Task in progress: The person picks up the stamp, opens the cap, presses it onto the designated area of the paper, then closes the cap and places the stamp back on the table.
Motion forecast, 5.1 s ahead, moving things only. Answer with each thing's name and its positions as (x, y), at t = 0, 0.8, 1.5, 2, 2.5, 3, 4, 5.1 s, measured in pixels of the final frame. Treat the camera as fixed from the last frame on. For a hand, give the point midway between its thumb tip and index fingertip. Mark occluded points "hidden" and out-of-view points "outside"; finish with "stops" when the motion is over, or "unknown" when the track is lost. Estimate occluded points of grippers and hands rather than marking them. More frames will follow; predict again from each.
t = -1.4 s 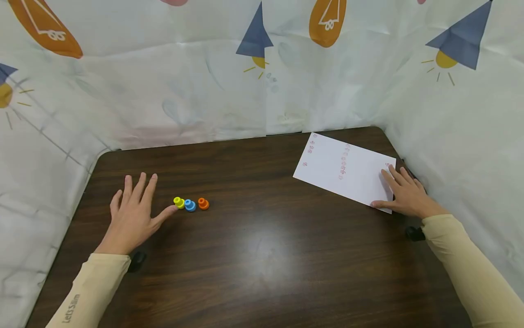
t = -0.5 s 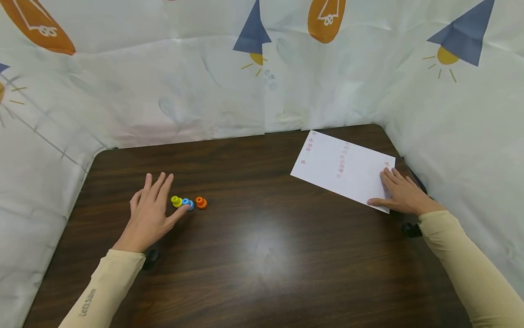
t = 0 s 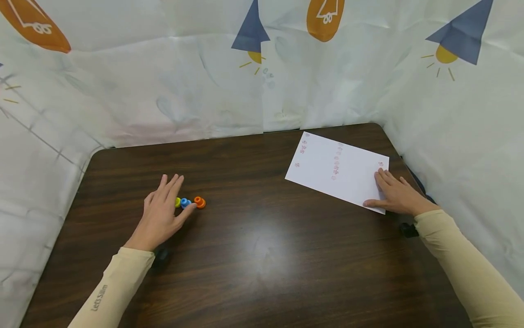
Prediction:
white paper sheet with red stamp marks: (339, 170) hidden hidden hidden (316, 183) (311, 186) hidden (273, 211)
orange stamp: (199, 201) (199, 201) (199, 200) (201, 198) (212, 198) (223, 201) (237, 202) (247, 198)
orange stamp cap: (201, 205) (201, 205) (202, 204) (205, 202) (216, 201) (228, 204) (243, 205) (253, 201)
left hand: (179, 193) (186, 195) (190, 200) (194, 199) (205, 199) (216, 201) (230, 203) (240, 198)

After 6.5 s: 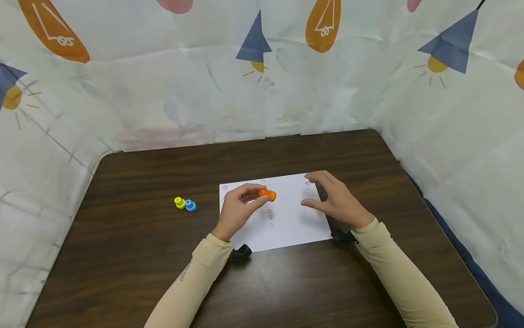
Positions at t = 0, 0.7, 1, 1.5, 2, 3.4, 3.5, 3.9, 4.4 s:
orange stamp: (266, 194) (270, 184) (274, 183) (281, 183) (284, 183) (286, 181) (286, 181) (288, 183) (298, 190)
orange stamp cap: (273, 196) (278, 186) (282, 184) (289, 183) (293, 183) (297, 181) (297, 181) (305, 175) (325, 164)
left hand: (259, 195) (262, 185) (266, 183) (273, 182) (276, 183) (278, 181) (277, 181) (280, 182) (290, 190)
right hand: (297, 193) (288, 178) (284, 181) (285, 186) (285, 186) (289, 183) (290, 183) (298, 177) (319, 163)

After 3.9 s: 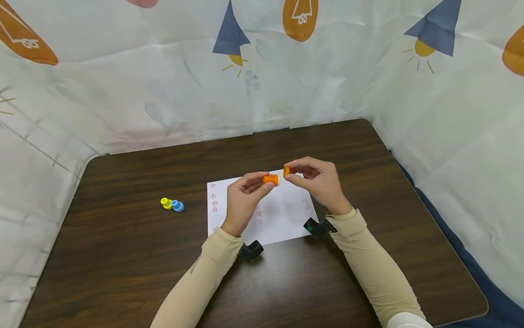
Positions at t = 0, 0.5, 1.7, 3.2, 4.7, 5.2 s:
orange stamp: (271, 179) (282, 187) (310, 213) (317, 221) stops
orange stamp cap: (287, 171) (307, 159) (323, 151) (324, 150) (323, 150) (320, 152)
left hand: (262, 180) (274, 186) (305, 215) (312, 223) stops
right hand: (280, 173) (301, 159) (318, 150) (318, 149) (316, 150) (314, 152)

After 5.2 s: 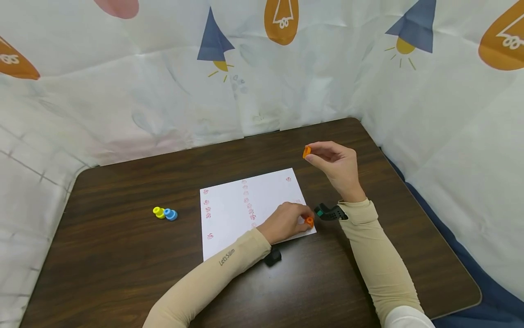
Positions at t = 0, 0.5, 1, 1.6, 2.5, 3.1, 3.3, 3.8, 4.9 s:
orange stamp: (309, 220) (307, 221) (291, 216) (271, 210) (241, 205) (232, 200) stops
orange stamp cap: (307, 152) (301, 155) (299, 160) (290, 175) (263, 194) (246, 196) (244, 197) stops
left hand: (306, 225) (303, 223) (286, 218) (265, 213) (235, 208) (225, 202) stops
right hand: (301, 153) (296, 156) (292, 161) (283, 176) (257, 196) (239, 199) (237, 200) (236, 201) (234, 203)

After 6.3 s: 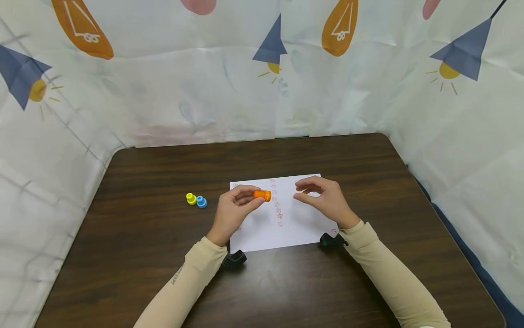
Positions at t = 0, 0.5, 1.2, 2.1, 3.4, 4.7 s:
orange stamp: (261, 195) (239, 199) (208, 205) (175, 214) (175, 215) (179, 216)
orange stamp cap: (269, 196) (247, 200) (215, 207) (181, 215) stops
left hand: (253, 197) (230, 202) (198, 208) (165, 215) (166, 215) (170, 205)
right hand: (288, 193) (305, 193) (313, 200) (314, 205) stops

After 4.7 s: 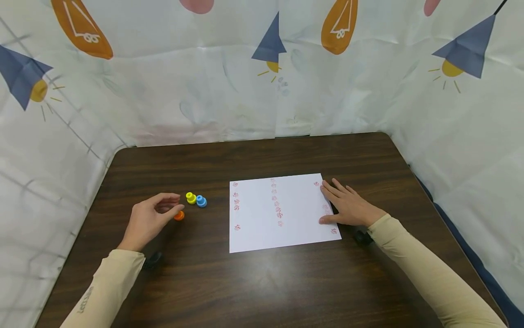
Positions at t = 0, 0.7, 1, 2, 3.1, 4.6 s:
blue stamp: (201, 200) (201, 200) (203, 201) (209, 205) (218, 199) (242, 186)
left hand: (170, 204) (189, 198) (191, 197) (199, 203) (207, 200) (229, 185)

